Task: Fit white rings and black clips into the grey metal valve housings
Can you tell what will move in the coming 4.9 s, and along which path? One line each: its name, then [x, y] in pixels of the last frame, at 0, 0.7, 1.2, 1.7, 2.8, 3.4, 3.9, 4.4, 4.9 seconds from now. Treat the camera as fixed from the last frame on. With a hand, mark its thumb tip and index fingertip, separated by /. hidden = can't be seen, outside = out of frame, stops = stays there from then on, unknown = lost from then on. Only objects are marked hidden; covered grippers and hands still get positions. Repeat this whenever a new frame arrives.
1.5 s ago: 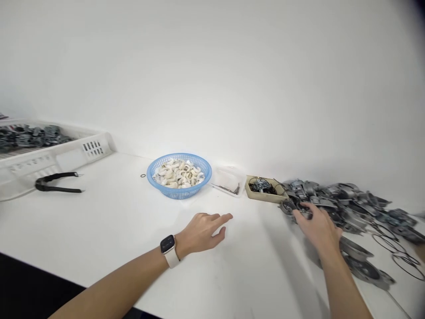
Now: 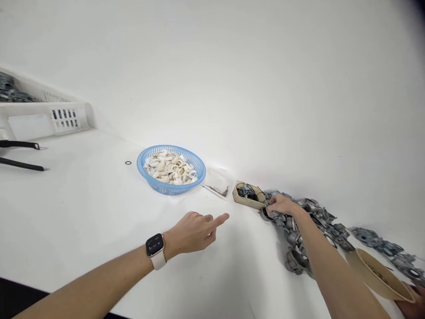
grey metal cup: [268, 213] [268, 213] [267, 213] [266, 213] hidden [267, 218] [268, 222] [266, 218] [266, 218]
left hand: [211, 228]/[226, 215] [211, 230]/[226, 219] [211, 231]/[226, 220] [211, 232]/[226, 220] [211, 232]/[227, 220] [211, 232]/[227, 220] [210, 233]/[226, 222] [213, 237]/[220, 229] [212, 234]/[218, 228]

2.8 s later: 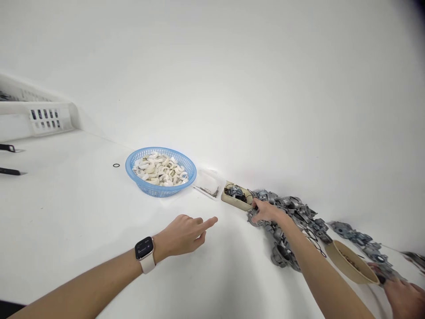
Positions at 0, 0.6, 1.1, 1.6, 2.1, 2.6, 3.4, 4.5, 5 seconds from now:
white plastic ring: hidden hidden hidden hidden hidden hidden [156, 160] [211, 230] [213, 233]
left hand: [201, 231]/[216, 219] [201, 232]/[216, 219] [200, 233]/[215, 221] [202, 237]/[210, 229] [202, 233]/[207, 227] [201, 232]/[207, 226] [161, 163]/[156, 163] [209, 237]/[208, 234] [213, 244]/[214, 236]

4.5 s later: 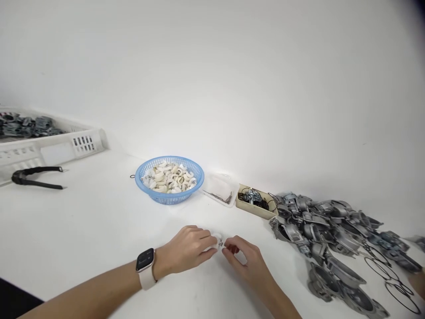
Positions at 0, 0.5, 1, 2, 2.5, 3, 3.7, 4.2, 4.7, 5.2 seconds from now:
white plastic ring: [218, 242] [220, 246] [221, 251] [223, 247] [220, 250] [229, 248] [229, 238] stops
left hand: [216, 251]/[216, 246] [220, 259]/[221, 250] [220, 260]/[222, 243] [217, 253]/[225, 232] [212, 244]/[222, 242] [215, 248]/[226, 234] [214, 247]/[219, 242] stops
right hand: [226, 249]/[224, 250] [226, 246]/[226, 259] [228, 249]/[223, 258] [228, 254]/[222, 249] [224, 260]/[220, 254] [229, 253]/[227, 251] [237, 245]/[231, 239] stops

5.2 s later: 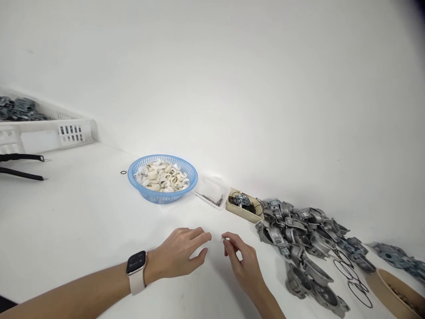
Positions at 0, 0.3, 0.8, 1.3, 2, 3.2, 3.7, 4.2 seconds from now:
grey metal valve housing: hidden hidden hidden [12, 174] [12, 174] [35, 179] [78, 194] [128, 210]
left hand: [204, 248]/[210, 242] [204, 248]/[211, 241] [205, 250]/[212, 242] [207, 253]/[212, 243] [99, 189]/[102, 181] [40, 172]/[17, 185] unknown
right hand: [227, 242]/[221, 238] [227, 242]/[221, 238] [224, 244]/[218, 240] [221, 246]/[216, 244] [200, 221]/[203, 202] [215, 240]/[206, 230] [214, 241]/[205, 233] [208, 244]/[206, 228]

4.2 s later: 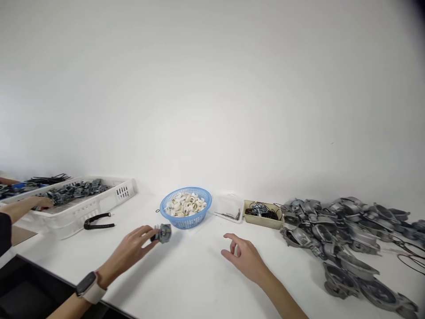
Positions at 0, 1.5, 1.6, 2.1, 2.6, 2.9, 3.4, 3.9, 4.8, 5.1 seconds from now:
grey metal valve housing: [163, 233] [222, 249] stops
white plastic ring: hidden [188, 204] [189, 204] [195, 202] [228, 235] [229, 244] [226, 244] stops
left hand: [156, 240]/[160, 232] [227, 261]/[223, 248] [226, 255]/[223, 248] [223, 259]/[220, 249] [222, 259]/[220, 249] [225, 263]/[220, 251] [219, 256]/[221, 244] [218, 254]/[222, 242] [217, 255]/[222, 239] [214, 248]/[220, 235]
right hand: [226, 251]/[223, 239] [186, 206]/[189, 205] [186, 206]/[188, 203] [198, 200]/[197, 201] [227, 229]/[230, 236] [227, 235]/[231, 243] [227, 238]/[228, 240] [228, 249]/[225, 239] [224, 258]/[224, 235] [227, 263]/[226, 233]

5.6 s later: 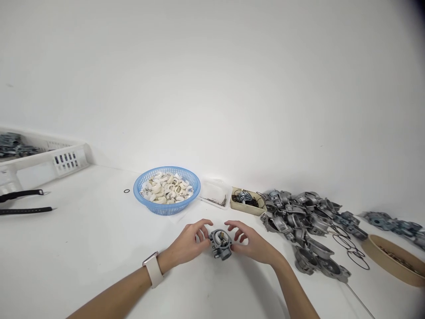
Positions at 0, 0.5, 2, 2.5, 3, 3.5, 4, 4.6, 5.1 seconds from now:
left hand: [206, 241]/[214, 227] [209, 251]/[218, 232] [218, 250]/[219, 229] [224, 244]/[226, 233] [225, 244]/[226, 235] [225, 244]/[228, 235] [225, 245]/[228, 235] [226, 246]/[230, 236] [225, 243]/[227, 234]
right hand: [233, 246]/[225, 225] [231, 212]/[226, 209] [238, 230]/[238, 235] [235, 234]/[235, 238] [232, 229]/[232, 235] [232, 229]/[231, 235] [233, 231]/[232, 236] [233, 234]/[231, 237] [233, 232]/[226, 231]

